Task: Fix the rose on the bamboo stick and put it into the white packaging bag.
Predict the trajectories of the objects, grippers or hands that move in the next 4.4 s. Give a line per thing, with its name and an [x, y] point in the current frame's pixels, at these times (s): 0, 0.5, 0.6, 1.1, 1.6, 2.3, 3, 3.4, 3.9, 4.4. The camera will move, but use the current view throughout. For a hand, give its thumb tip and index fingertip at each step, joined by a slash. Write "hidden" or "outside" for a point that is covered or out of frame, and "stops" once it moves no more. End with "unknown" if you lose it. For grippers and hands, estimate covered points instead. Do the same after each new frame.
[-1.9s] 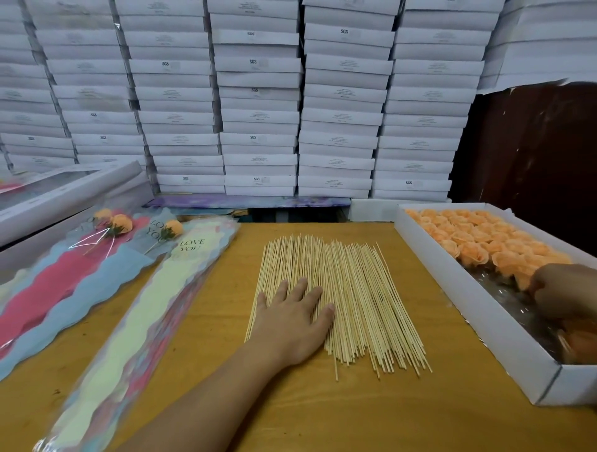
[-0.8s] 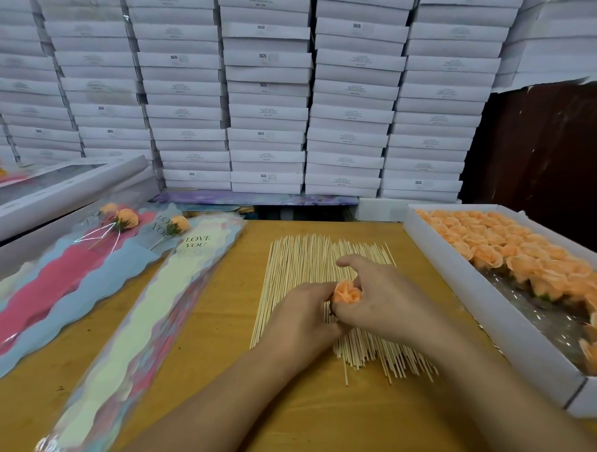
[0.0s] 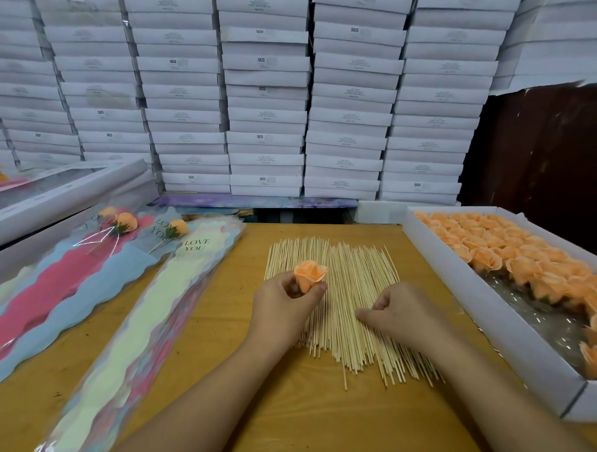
orange rose head: [309, 275] [309, 276] [308, 274] [265, 250] [235, 248] [237, 249] stops
thin bamboo stick: hidden hidden hidden [362, 288] [359, 298] [358, 305] [359, 306] [360, 308] [358, 296] [359, 297]
left hand: [322, 282]/[308, 297] [323, 282]/[310, 294] [322, 280]/[312, 286] [282, 255]/[286, 261] [250, 244]/[257, 251] [249, 243]/[257, 253] [252, 244]/[257, 254] [256, 247]/[263, 255] [252, 249]/[258, 254] [251, 250]/[257, 252]
right hand: [355, 310]/[382, 327] [360, 315]/[390, 317] [364, 314]/[393, 313] [365, 301]/[363, 307] [371, 307]/[368, 312] [375, 313]/[369, 318] [374, 313]/[369, 318] [371, 313]/[366, 319] [362, 300]/[368, 306] [368, 293]/[372, 312]

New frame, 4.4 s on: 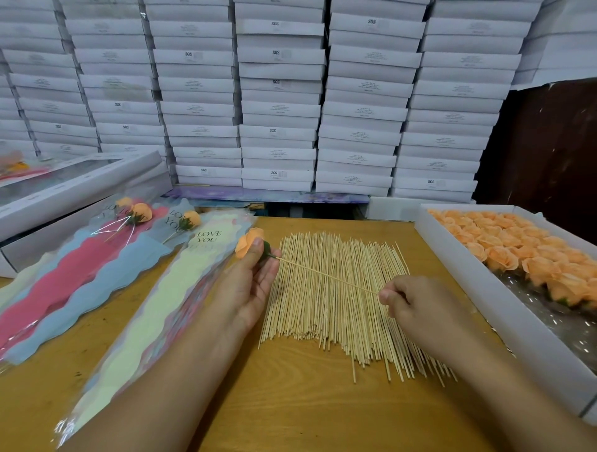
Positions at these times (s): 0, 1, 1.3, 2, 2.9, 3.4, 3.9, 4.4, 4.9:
orange rose head: [251, 244] [250, 244] [251, 244] [262, 237] [319, 173] [318, 174] [319, 172] [317, 174] [330, 181]
thin bamboo stick: [370, 292] [370, 290] [372, 289] [362, 339] [370, 304] stops
white "LOVE YOU" packaging bag: [156, 307] [156, 307] [156, 307] [156, 307] [156, 307] [175, 289] [189, 305] [200, 296] [306, 326]
left hand: [263, 242]/[269, 245] [265, 242]/[270, 246] [266, 242]/[271, 246] [270, 235]/[284, 248] [214, 272]/[186, 257] [205, 275]/[205, 281] [217, 284]/[189, 262] [214, 266]/[213, 244] [300, 280]/[310, 256]
right hand: [379, 289]/[383, 308] [378, 289]/[376, 301] [381, 287]/[382, 305] [369, 355]/[364, 351] [367, 319]/[358, 313] [368, 317]/[361, 313] [367, 316]/[361, 310] [366, 314]/[362, 312] [365, 309]/[357, 302]

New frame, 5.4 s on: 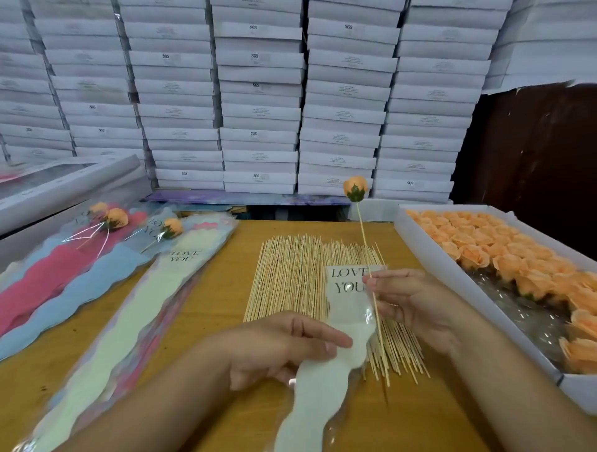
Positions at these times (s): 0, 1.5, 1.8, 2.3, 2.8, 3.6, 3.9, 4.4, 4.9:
orange rose head: [355, 188] [357, 164] [365, 164] [373, 169] [343, 179] [339, 174] [339, 173] [352, 161] [396, 112]
thin bamboo stick: [373, 290] [365, 285] [371, 281] [376, 280] [367, 294] [353, 296] [351, 296] [357, 285] [380, 219]
white "LOVE YOU" packaging bag: [328, 373] [301, 379] [301, 384] [319, 393] [334, 407] [332, 398] [328, 399] [311, 402] [305, 408]
left hand: [335, 350]/[351, 344] [328, 319]/[322, 330] [348, 352]/[348, 346] [344, 364]/[325, 381] [313, 314]/[327, 321] [315, 274]/[321, 287] [315, 288]/[320, 293] [321, 302]/[314, 290] [327, 313]/[316, 297]
right hand: [362, 287]/[355, 281] [360, 284]/[351, 279] [368, 279]/[360, 276] [373, 275]/[364, 268] [364, 294]/[353, 288] [350, 302]/[338, 294] [349, 301]/[337, 293] [353, 293]/[343, 287] [371, 228]/[370, 226]

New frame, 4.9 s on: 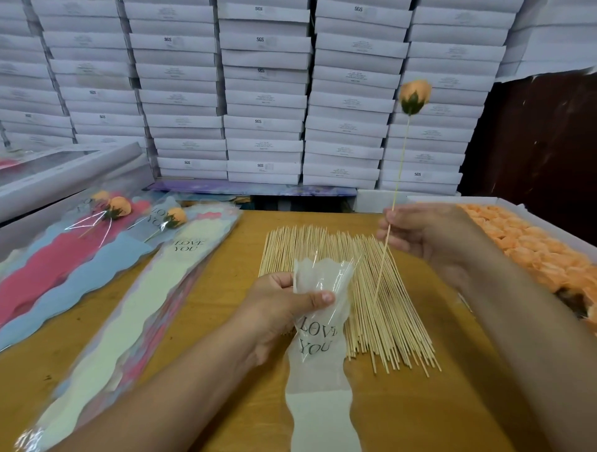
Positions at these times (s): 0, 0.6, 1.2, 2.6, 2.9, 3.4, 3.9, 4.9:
orange rose head: [414, 96] [405, 47] [408, 49] [345, 84] [342, 105] [331, 121] [330, 131] [337, 178]
thin bamboo stick: [393, 209] [376, 180] [371, 192] [338, 204] [334, 218] [331, 238] [331, 261] [336, 308]
white "LOVE YOU" packaging bag: [320, 403] [319, 407] [318, 408] [333, 401] [334, 403] [340, 410] [336, 410] [336, 415]
left hand: [337, 305]/[324, 288] [337, 308]/[326, 292] [334, 307]/[324, 291] [322, 286]/[325, 285] [328, 292]/[327, 281] [334, 302]/[334, 290] [335, 296]/[330, 286] [341, 302]/[338, 291]
right hand: [383, 218]/[382, 217] [371, 173]/[371, 172] [367, 181]/[368, 178] [331, 219]/[329, 215] [325, 223]/[327, 224] [323, 216]/[322, 218] [324, 225]/[321, 229] [329, 227]/[327, 236]

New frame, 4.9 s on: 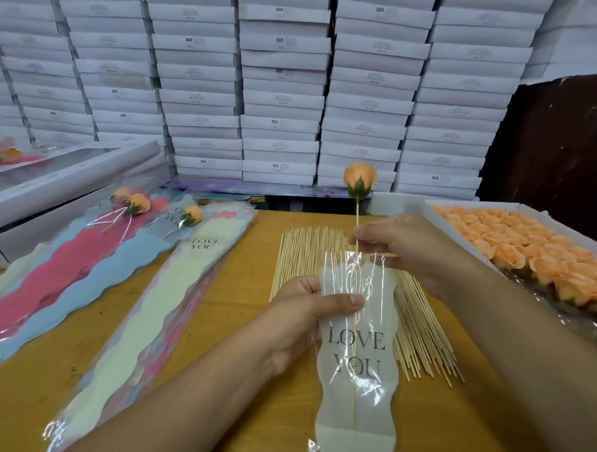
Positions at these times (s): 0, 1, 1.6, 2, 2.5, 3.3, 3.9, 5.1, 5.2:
orange rose head: [359, 180] [350, 219] [360, 235] [349, 261] [341, 263] [338, 283] [332, 304] [314, 291] [319, 284]
thin bamboo stick: [355, 312] [356, 348] [361, 365] [354, 384] [342, 389] [325, 396] [314, 415] [328, 390] [331, 382]
white "LOVE YOU" packaging bag: [355, 421] [357, 424] [355, 426] [349, 427] [334, 429] [324, 424] [312, 424] [326, 404] [331, 399]
left hand: [363, 307]/[357, 294] [360, 306]/[361, 301] [364, 316]/[365, 310] [356, 299]/[357, 302] [350, 278]/[355, 294] [337, 266]/[348, 273] [337, 271]/[335, 274] [310, 252]/[318, 260] [315, 250]/[321, 264]
right hand: [349, 230]/[347, 238] [343, 241]/[343, 251] [354, 212]/[341, 216] [342, 242]/[339, 240] [337, 242]/[334, 247] [341, 230]/[325, 238] [333, 230]/[319, 246] [313, 344]/[307, 340] [318, 337]/[312, 334]

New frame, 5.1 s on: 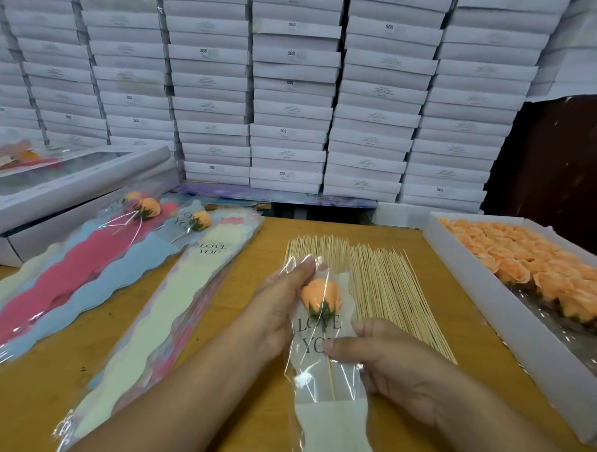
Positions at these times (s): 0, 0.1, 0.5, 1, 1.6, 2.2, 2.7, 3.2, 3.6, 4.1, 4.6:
orange rose head: [321, 299] [327, 293] [367, 267] [368, 245] [390, 233] [369, 195] [243, 161] [168, 198] [177, 198] [181, 199] [185, 200]
thin bamboo stick: [333, 399] [337, 391] [360, 366] [361, 340] [376, 325] [348, 275] [211, 233] [129, 251] [139, 250] [143, 249] [144, 250]
white "LOVE YOU" packaging bag: [331, 413] [337, 407] [356, 380] [361, 359] [373, 344] [341, 308] [180, 283] [104, 284] [115, 286] [123, 276] [117, 278]
left hand: [318, 260]/[325, 269] [324, 259]/[328, 273] [365, 310]/[369, 311] [369, 330]/[372, 319] [379, 355]/[387, 345] [344, 310]/[346, 301] [211, 235]/[211, 235] [130, 265]/[114, 264] [142, 256]/[119, 246] [151, 260]/[120, 239] [289, 249]/[276, 232]
right hand: [320, 352]/[313, 348] [325, 345]/[318, 342] [355, 303]/[347, 298] [363, 292]/[352, 292] [375, 287]/[367, 281] [400, 262]/[376, 274] [400, 270]/[380, 276] [397, 273]/[378, 276] stops

